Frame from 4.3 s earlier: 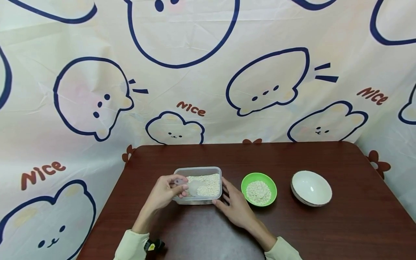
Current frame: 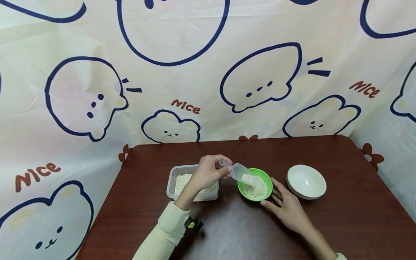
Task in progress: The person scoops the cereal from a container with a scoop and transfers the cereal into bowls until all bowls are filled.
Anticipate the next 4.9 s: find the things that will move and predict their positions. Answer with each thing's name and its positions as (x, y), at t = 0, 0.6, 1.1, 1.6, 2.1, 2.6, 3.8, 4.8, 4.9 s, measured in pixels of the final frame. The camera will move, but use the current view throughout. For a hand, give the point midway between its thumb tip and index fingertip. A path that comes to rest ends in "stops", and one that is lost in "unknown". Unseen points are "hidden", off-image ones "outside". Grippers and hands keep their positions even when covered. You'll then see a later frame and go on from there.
translucent plastic scoop: (239, 173) (235, 171) (233, 171) (219, 168) (192, 169) (177, 172) (187, 178) (193, 181) (193, 180)
left hand: (228, 168) (225, 167) (222, 167) (205, 165) (179, 168) (165, 171) (178, 177) (184, 178) (184, 178)
right hand: (262, 188) (262, 189) (263, 188) (260, 180) (242, 179) (224, 184) (209, 184) stops

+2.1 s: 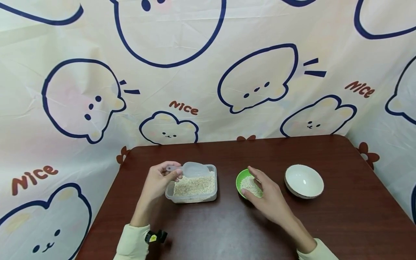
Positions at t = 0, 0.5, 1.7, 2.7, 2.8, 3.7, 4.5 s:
translucent plastic scoop: (190, 170) (175, 174) (186, 179) (192, 182) (191, 181) (184, 179) (179, 175)
left hand: (178, 169) (164, 172) (176, 178) (183, 179) (183, 179) (171, 177) (164, 174)
right hand: (240, 179) (222, 184) (208, 185) (208, 184) (208, 184) (210, 184) (213, 184)

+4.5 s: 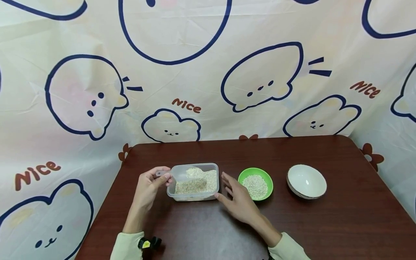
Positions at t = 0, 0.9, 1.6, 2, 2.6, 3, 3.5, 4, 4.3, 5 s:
translucent plastic scoop: (181, 173) (207, 167) (232, 170) (239, 172) (238, 172) (235, 169) (234, 168) (231, 166) (219, 165) (186, 168)
left hand: (166, 172) (192, 166) (218, 167) (226, 168) (227, 167) (224, 165) (224, 163) (219, 162) (207, 162) (172, 165)
right hand: (215, 183) (241, 179) (266, 178) (264, 183) (261, 187) unknown

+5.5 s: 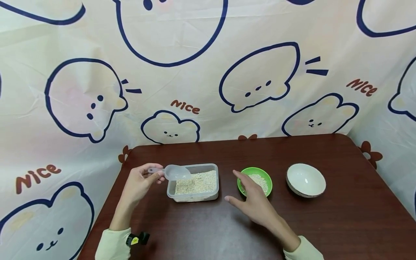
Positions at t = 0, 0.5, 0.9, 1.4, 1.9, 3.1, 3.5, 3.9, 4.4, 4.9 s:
translucent plastic scoop: (172, 172) (168, 174) (172, 174) (184, 175) (193, 174) (183, 173) (181, 171) (183, 170) (203, 167) (222, 168)
left hand: (160, 170) (156, 172) (161, 172) (174, 173) (183, 173) (169, 171) (166, 171) (168, 169) (188, 165) (208, 165)
right hand: (226, 184) (214, 188) (211, 187) (210, 185) (210, 183) unknown

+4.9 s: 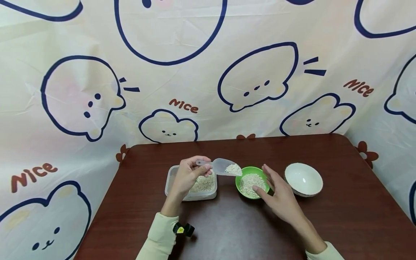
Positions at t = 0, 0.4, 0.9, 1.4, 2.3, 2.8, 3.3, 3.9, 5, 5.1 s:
translucent plastic scoop: (220, 167) (230, 168) (233, 167) (231, 166) (211, 165) (184, 168) (172, 171) (166, 172) (187, 183) (189, 183)
left hand: (206, 164) (219, 165) (223, 164) (221, 163) (197, 162) (171, 166) (160, 169) (155, 170) (179, 181) (180, 181)
right hand: (254, 176) (260, 180) (259, 185) (259, 184) (253, 178) (237, 178) (223, 183) (213, 185) (207, 184) (207, 184)

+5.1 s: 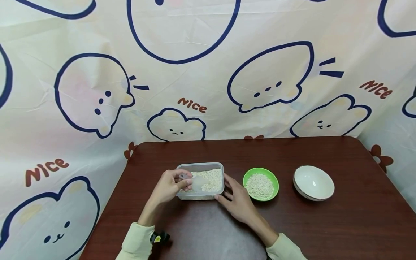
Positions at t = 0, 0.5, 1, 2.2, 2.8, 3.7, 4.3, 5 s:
translucent plastic scoop: (196, 183) (199, 184) (196, 181) (188, 173) (199, 167) (232, 166) (247, 165) (270, 164)
left hand: (188, 180) (192, 182) (187, 178) (174, 170) (184, 166) (217, 164) (231, 162) (253, 160)
right hand: (215, 184) (215, 184) (215, 184) (219, 181) (229, 179) (259, 178) (283, 174) (313, 174)

